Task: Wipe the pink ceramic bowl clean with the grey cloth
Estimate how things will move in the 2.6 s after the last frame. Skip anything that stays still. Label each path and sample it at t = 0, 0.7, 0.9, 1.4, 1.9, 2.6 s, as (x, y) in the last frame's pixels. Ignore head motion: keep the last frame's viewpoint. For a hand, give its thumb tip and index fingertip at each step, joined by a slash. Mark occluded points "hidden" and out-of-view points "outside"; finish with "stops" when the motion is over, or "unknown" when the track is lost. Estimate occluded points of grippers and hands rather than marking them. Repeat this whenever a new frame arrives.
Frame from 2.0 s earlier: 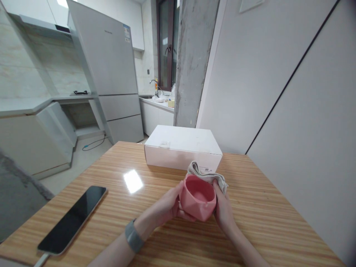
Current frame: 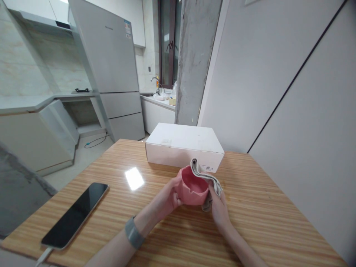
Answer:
pink ceramic bowl: (193, 187) (193, 188) (197, 205) (191, 187) (194, 191) (193, 195)
left hand: (182, 177)/(189, 178) (185, 181)/(193, 178) (186, 183)/(195, 188) (179, 174)/(190, 177) (182, 178)/(191, 180) (182, 179)/(192, 183)

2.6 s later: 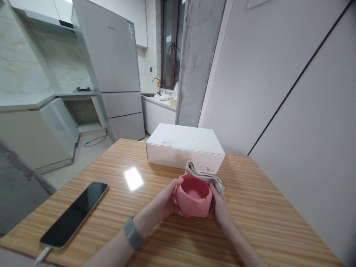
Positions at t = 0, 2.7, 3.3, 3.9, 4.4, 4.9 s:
pink ceramic bowl: (194, 197) (196, 189) (193, 190) (184, 183) (196, 190) (193, 184)
folded grey cloth: (207, 177) (212, 181) (210, 180) (211, 185) (217, 183) (213, 184)
left hand: (183, 180)/(193, 184) (187, 184)/(189, 184) (184, 182)/(188, 183) (172, 169)/(184, 171) (187, 182)/(196, 177) (182, 177)/(191, 177)
right hand: (209, 181)/(202, 178) (213, 183)/(209, 177) (211, 182)/(206, 176) (216, 176)/(208, 174) (217, 177)/(203, 174) (216, 180)/(208, 175)

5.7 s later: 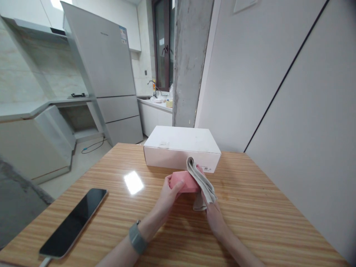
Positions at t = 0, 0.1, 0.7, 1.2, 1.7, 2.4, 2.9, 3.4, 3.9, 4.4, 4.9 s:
pink ceramic bowl: (185, 182) (187, 182) (190, 183) (190, 186) (190, 189) (193, 187) (186, 185) (191, 186) (189, 186) (192, 187) (193, 188)
left hand: (181, 178)/(179, 175) (178, 175)/(180, 175) (183, 184)/(186, 174) (185, 183)/(179, 172) (183, 182)/(183, 173) (184, 184)/(185, 174) (185, 184)/(178, 173) (179, 179)/(190, 178) (181, 178)/(183, 174) (182, 183)/(190, 180) unknown

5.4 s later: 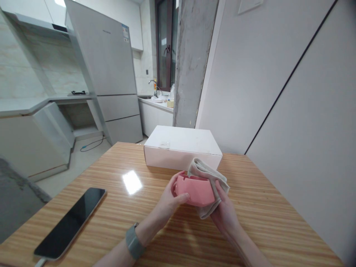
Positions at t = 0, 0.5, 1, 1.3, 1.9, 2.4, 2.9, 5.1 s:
pink ceramic bowl: (195, 191) (197, 192) (189, 190) (190, 188) (190, 185) (195, 183) (188, 183) (194, 193)
folded grey cloth: (211, 182) (215, 184) (209, 188) (211, 187) (208, 193) (213, 195) (208, 191) (214, 186)
left hand: (189, 195)/(185, 172) (187, 188)/(183, 169) (186, 186)/(182, 174) (179, 178)/(185, 174) (182, 180)/(183, 174) (181, 179)/(185, 172) (188, 187)/(178, 171) (193, 200)/(182, 169)
right hand: (214, 178)/(201, 173) (215, 178)/(205, 175) (212, 180)/(202, 177) (212, 183)/(206, 179) (212, 179)/(201, 176) stops

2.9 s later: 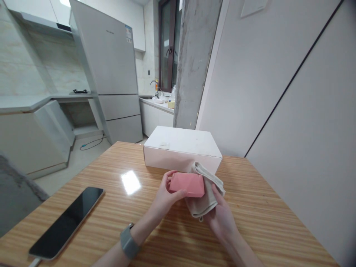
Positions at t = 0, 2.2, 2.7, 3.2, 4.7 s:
pink ceramic bowl: (187, 185) (193, 195) (187, 188) (188, 193) (178, 182)
folded grey cloth: (207, 193) (213, 188) (207, 191) (207, 190) (197, 195)
left hand: (187, 189)/(177, 172) (192, 201)/(181, 170) (178, 179)/(178, 170) (191, 196)/(181, 173) (171, 175)/(187, 184)
right hand: (211, 181)/(201, 177) (212, 181)/(201, 178) (206, 192)/(206, 186) (205, 195)/(205, 187) (195, 203)/(192, 183)

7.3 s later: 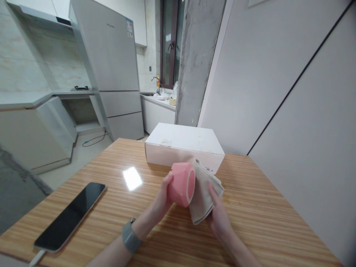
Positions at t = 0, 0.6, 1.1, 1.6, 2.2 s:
pink ceramic bowl: (182, 184) (185, 182) (175, 177) (186, 187) (248, 203)
folded grey cloth: (204, 192) (206, 192) (209, 197) (269, 253) (266, 253)
left hand: (173, 173)/(183, 170) (188, 188)/(175, 164) (169, 169)/(176, 167) (181, 176)/(186, 176) (264, 218)/(242, 175)
right hand: (207, 183)/(196, 179) (211, 180)/(199, 179) (222, 186)/(209, 188) (285, 237)/(275, 233) (282, 242)/(280, 228)

